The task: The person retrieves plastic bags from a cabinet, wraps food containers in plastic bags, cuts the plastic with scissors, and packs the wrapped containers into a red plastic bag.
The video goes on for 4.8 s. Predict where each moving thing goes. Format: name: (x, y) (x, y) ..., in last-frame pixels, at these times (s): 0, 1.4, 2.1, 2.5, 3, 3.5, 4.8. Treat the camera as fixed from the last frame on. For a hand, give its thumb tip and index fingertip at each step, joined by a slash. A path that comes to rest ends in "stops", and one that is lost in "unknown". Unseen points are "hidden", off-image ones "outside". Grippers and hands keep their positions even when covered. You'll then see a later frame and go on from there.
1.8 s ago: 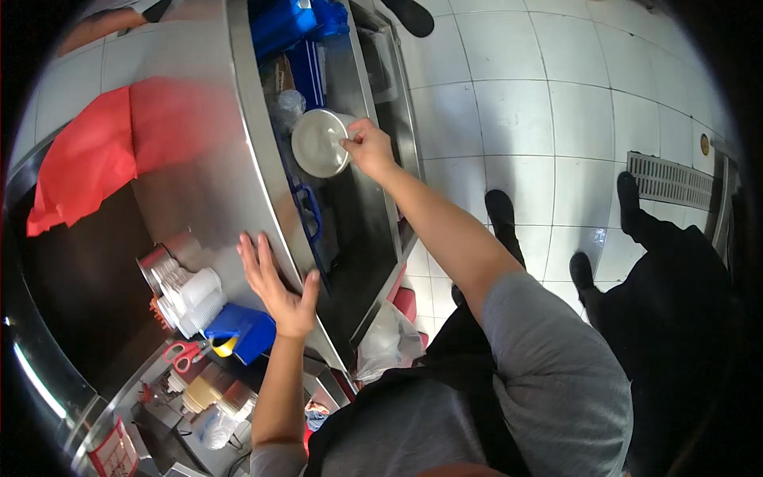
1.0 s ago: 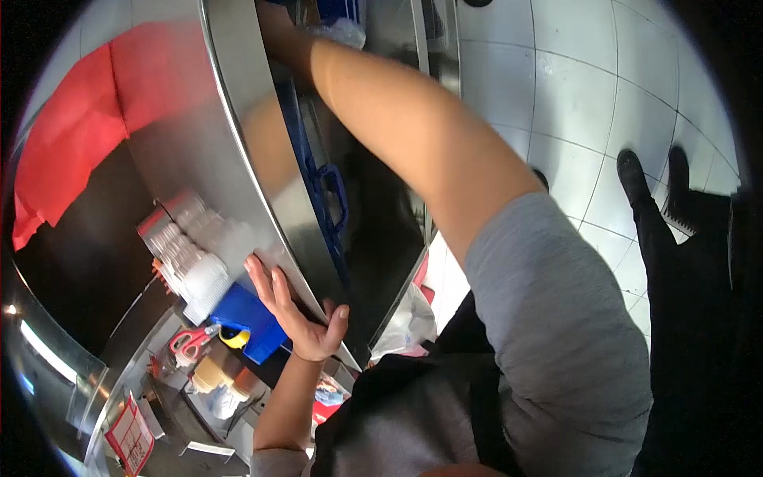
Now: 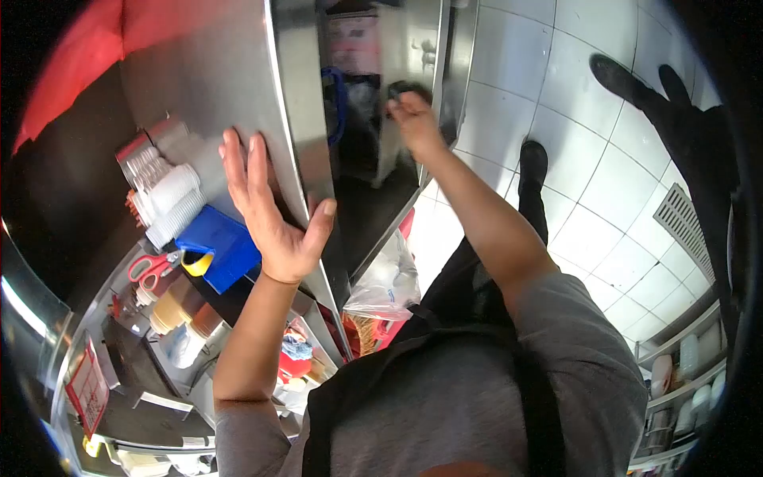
clear storage bin of plastic bags: hidden hidden (334, 112) (338, 94) (388, 110) (393, 105) (393, 105)
stack of plastic bags with blue print: hidden hidden hidden hidden (373, 96) (373, 96) (378, 123)
left hand: (334, 197)/(254, 136) (333, 198)/(254, 144) (333, 200)/(257, 146) (335, 201)/(256, 145) (326, 203)/(255, 151) (405, 197)/(372, 165) (393, 146)/(364, 127)
right hand: (388, 103)/(393, 101) (374, 77)/(373, 70) (333, 131)/(323, 127) (333, 91)/(316, 99) (436, 107)/(434, 103) (409, 139)/(399, 122) (341, 78)/(345, 52)

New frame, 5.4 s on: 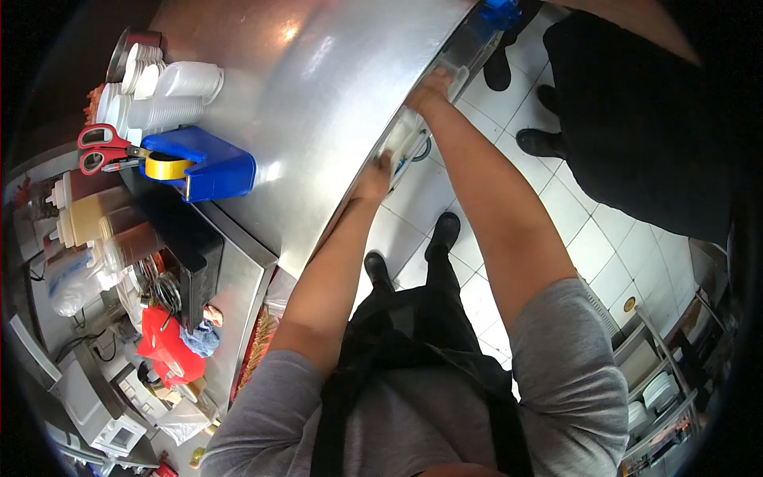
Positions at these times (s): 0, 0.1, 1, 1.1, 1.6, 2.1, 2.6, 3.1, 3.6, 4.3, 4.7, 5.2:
clear storage bin of plastic bags: (409, 125) (409, 125) (409, 125) (409, 125) (399, 148) hidden hidden hidden hidden hidden hidden hidden
stack of plastic bags with blue print: (404, 131) (403, 133) (495, 177) (509, 209) (374, 282) (409, 293) (188, 387) (160, 397) (192, 401) (178, 387) (182, 381) (182, 380)
left hand: (390, 153)/(361, 133) (389, 149)/(361, 131) (455, 220)/(441, 136) (469, 270)/(470, 178) (366, 306)/(362, 288) (320, 356)/(311, 338) (204, 418)/(190, 388) (222, 420)/(213, 402) (201, 418)/(191, 421) (192, 392)/(183, 378) (189, 377)/(171, 369) (194, 383)/(176, 371)
right hand: (396, 91)/(409, 71) (393, 77)/(406, 67) (540, 185)/(523, 158) (539, 201)/(520, 174) (412, 135)/(392, 136) (426, 186)/(415, 187) (259, 396)/(248, 371) (188, 403)/(178, 388) (206, 401)/(197, 390) (214, 390)/(191, 384) (206, 386)/(190, 373) (211, 387)/(187, 376)

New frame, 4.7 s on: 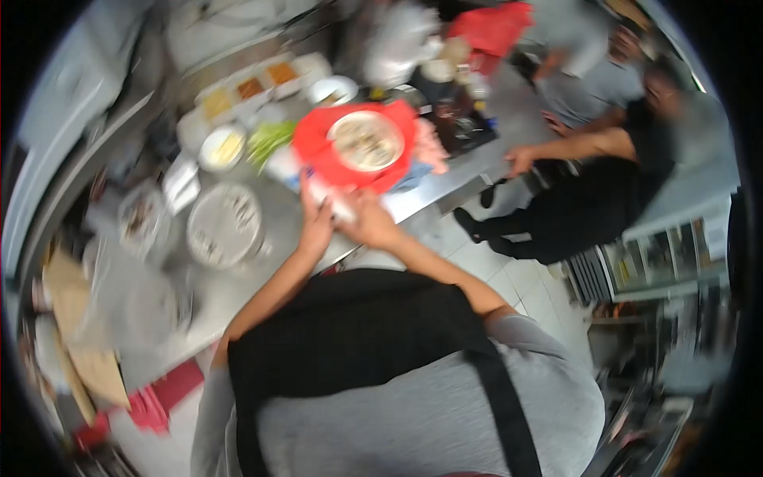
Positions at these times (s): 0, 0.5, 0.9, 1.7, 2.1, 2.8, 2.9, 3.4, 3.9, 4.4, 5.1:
stack of plastic bags with blue print: (316, 191) (320, 190) (325, 188) (317, 197) (312, 191) (390, 221) (395, 215) (364, 129) (361, 135) (364, 141) (364, 141)
left hand: (328, 195)/(301, 171) (331, 207)/(290, 182) (305, 206)/(306, 178) (317, 201)/(308, 190) (317, 243)/(322, 229) (333, 227)/(335, 194) (340, 220)/(341, 193) (312, 129)/(292, 103) (365, 172)/(367, 151) (354, 150)/(355, 146) (357, 156)/(351, 137)
right hand: (341, 223)/(342, 190) (351, 226)/(349, 186) (360, 195)/(356, 179) (361, 222)/(350, 205) (353, 236)/(327, 217) (439, 185)/(428, 179) (446, 180)/(432, 172) (427, 134)/(430, 124) (388, 159)/(386, 144) (388, 141)/(382, 135) (381, 144)/(380, 141)

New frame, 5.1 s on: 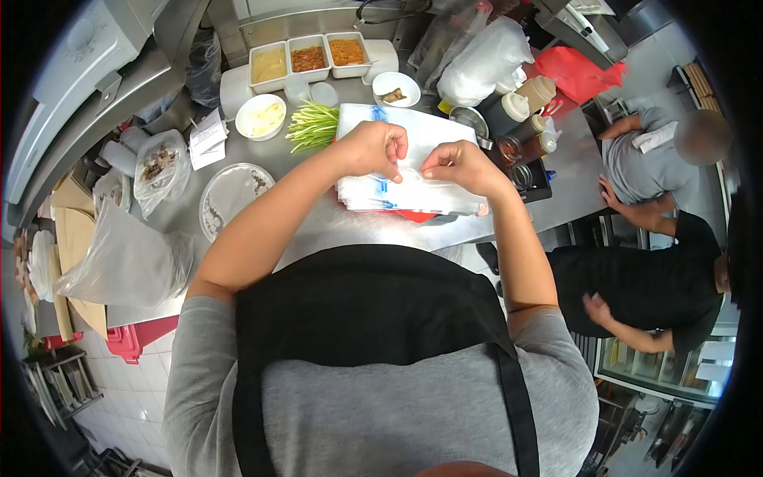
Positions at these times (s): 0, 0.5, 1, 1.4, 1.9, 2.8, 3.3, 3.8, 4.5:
single clear plastic bag: (410, 165) (433, 144) (437, 114) (447, 90) (476, 64) (476, 262) (483, 285) (478, 302) (407, 320)
left hand: (398, 183)/(397, 159) (428, 180)/(438, 169) (396, 139)/(411, 125) (436, 136)/(428, 110) (422, 126)/(424, 116) (457, 258)/(470, 243) (471, 331)/(469, 319) (459, 348)/(459, 320) (377, 347)/(357, 338)
right hand: (427, 178)/(427, 174) (453, 110)/(455, 112) (469, 57)/(470, 55) (482, 42)/(482, 39) (567, 13)/(569, 7) (545, 243)/(571, 200) (520, 270)/(538, 242) (515, 282)/(528, 253) (448, 300)/(446, 272)

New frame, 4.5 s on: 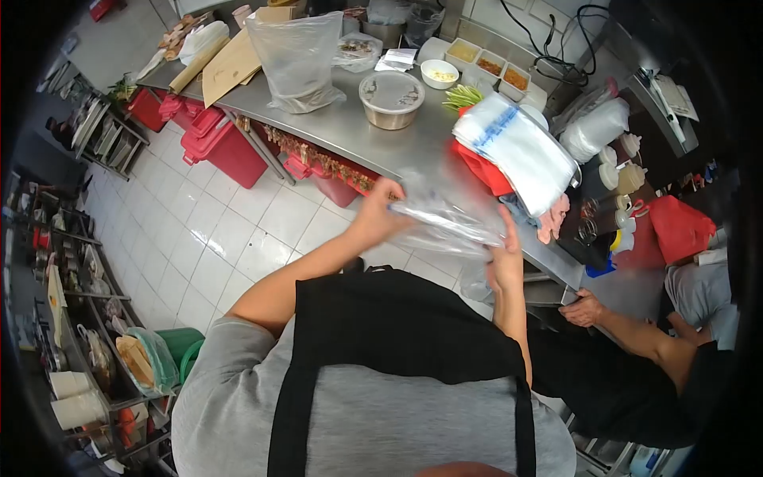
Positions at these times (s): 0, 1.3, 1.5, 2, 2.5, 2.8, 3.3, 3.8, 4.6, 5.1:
single clear plastic bag: (444, 221) (328, 123) (316, 105) (373, 37) (399, 79) (380, 86) (384, 98) (371, 130) (388, 130) (388, 135)
round lidded food container: (391, 98) (391, 98) (391, 98) (399, 117) (399, 137) (394, 144) (382, 129) (384, 108) (392, 114) (392, 114)
left hand: (406, 221)/(400, 197) (305, 128)/(329, 115) (277, 115)/(301, 96) (336, 49)/(355, 24) (361, 85)/(381, 68) (354, 88)/(371, 67) (359, 110)/(374, 84) (349, 135)/(376, 107) (349, 112)/(351, 108) (351, 125)/(352, 126)
right hand: (483, 239)/(496, 211) (341, 126)/(344, 113) (407, 107)/(430, 113) (401, 128)/(429, 142) (394, 159)/(412, 168) (387, 166)/(410, 164) (377, 150)/(399, 146) (379, 122)/(397, 123) (571, 163)/(592, 178) unknown

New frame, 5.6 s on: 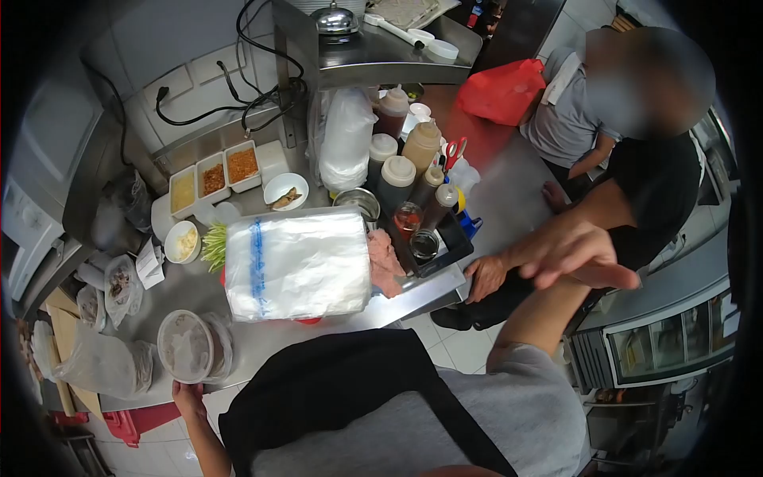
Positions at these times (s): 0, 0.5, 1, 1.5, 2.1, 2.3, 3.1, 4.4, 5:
single clear plastic bag: (203, 352) (202, 350) (201, 351) (203, 348) (193, 358) (187, 360) (175, 362) (142, 363) (142, 353)
left hand: (184, 374)/(184, 370) (189, 377)/(187, 375) (187, 377)/(186, 373) (191, 375)/(192, 374) (177, 386)/(181, 389) (167, 380)/(171, 383) (153, 353)/(150, 349) (123, 376)/(117, 356) (104, 363)/(101, 367)
right hand: (641, 273)/(568, 251) (669, 232)/(605, 166) (517, 122)/(478, 123) (520, 135)/(497, 99) (214, 399)/(194, 391) (205, 391)/(191, 385) (191, 373)/(200, 362) (135, 353)/(135, 336) (173, 321)/(178, 315)

